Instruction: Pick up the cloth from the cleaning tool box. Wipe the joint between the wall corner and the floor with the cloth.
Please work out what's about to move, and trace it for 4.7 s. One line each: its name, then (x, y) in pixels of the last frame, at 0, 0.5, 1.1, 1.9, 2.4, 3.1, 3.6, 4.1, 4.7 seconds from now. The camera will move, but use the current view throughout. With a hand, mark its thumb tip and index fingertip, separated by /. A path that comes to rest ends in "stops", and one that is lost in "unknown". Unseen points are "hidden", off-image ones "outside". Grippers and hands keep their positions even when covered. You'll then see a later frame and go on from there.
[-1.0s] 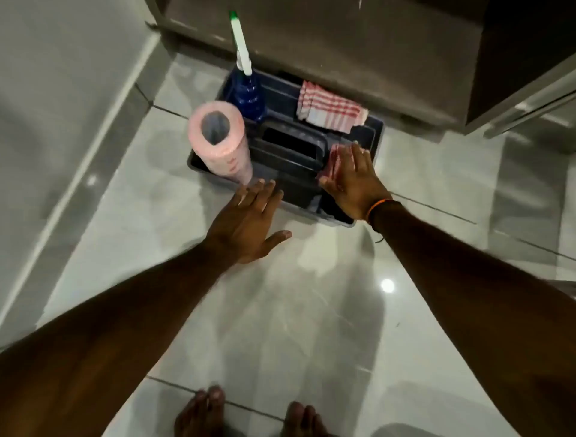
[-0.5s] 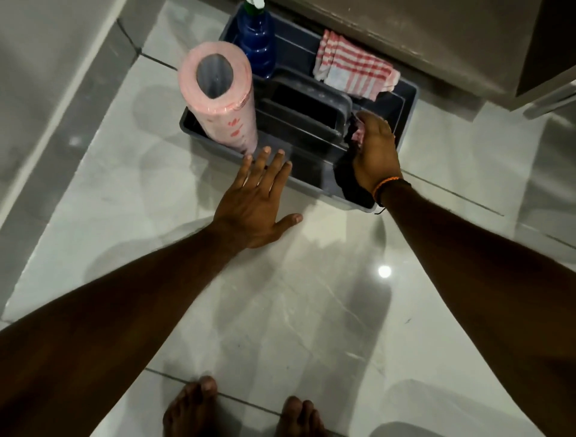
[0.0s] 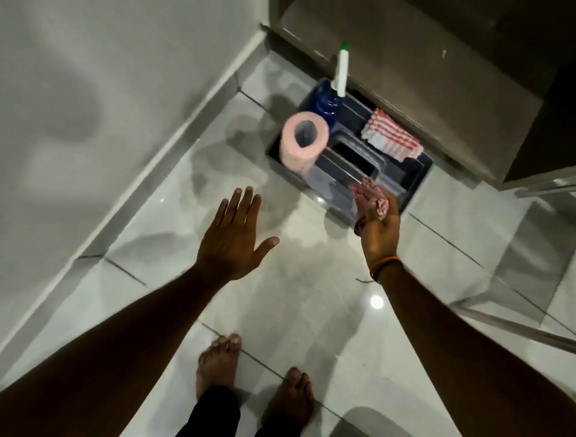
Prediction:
small red checked cloth: (371, 196) (211, 210) (250, 116) (221, 135) (128, 231) (121, 234) (237, 111) (126, 233) (124, 234)
left hand: (275, 236)/(253, 197) (166, 287)/(140, 266) (166, 288)/(141, 267) (163, 288)/(141, 265) (159, 298)/(138, 274) (158, 300)/(137, 275) stops
right hand: (360, 193)/(365, 189) (209, 220)/(205, 200) (223, 125)/(243, 109) (204, 158)/(217, 133) (138, 258)/(120, 244) (134, 254)/(112, 246) (220, 127)/(233, 111) (134, 262)/(117, 244) (138, 258)/(115, 244)

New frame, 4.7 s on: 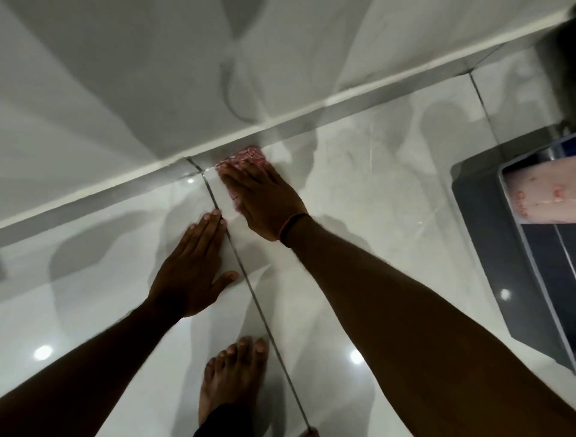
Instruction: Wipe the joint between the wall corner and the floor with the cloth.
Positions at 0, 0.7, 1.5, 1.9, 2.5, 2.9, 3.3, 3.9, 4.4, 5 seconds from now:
small red checked cloth: (243, 162) (337, 129) (423, 103) (385, 117) (233, 166) (319, 132) (472, 90) (216, 172) (245, 161) (462, 92)
right hand: (240, 202)/(225, 168) (326, 159)/(323, 134) (393, 126)/(407, 99) (343, 144)/(366, 121) (229, 205)/(212, 179) (311, 167)/(297, 143) (441, 87)/(461, 82) (222, 207)/(199, 189) (252, 191)/(228, 172) (423, 101)/(439, 101)

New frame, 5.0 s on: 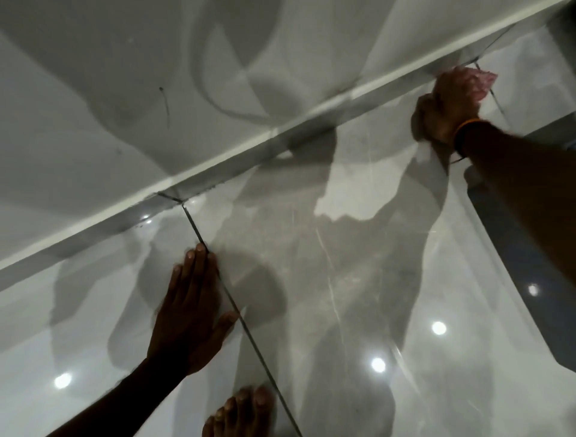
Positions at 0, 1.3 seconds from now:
small red checked cloth: (472, 84) outside
left hand: (235, 306)/(208, 258) (417, 357)/(385, 266)
right hand: (427, 98)/(445, 97) outside

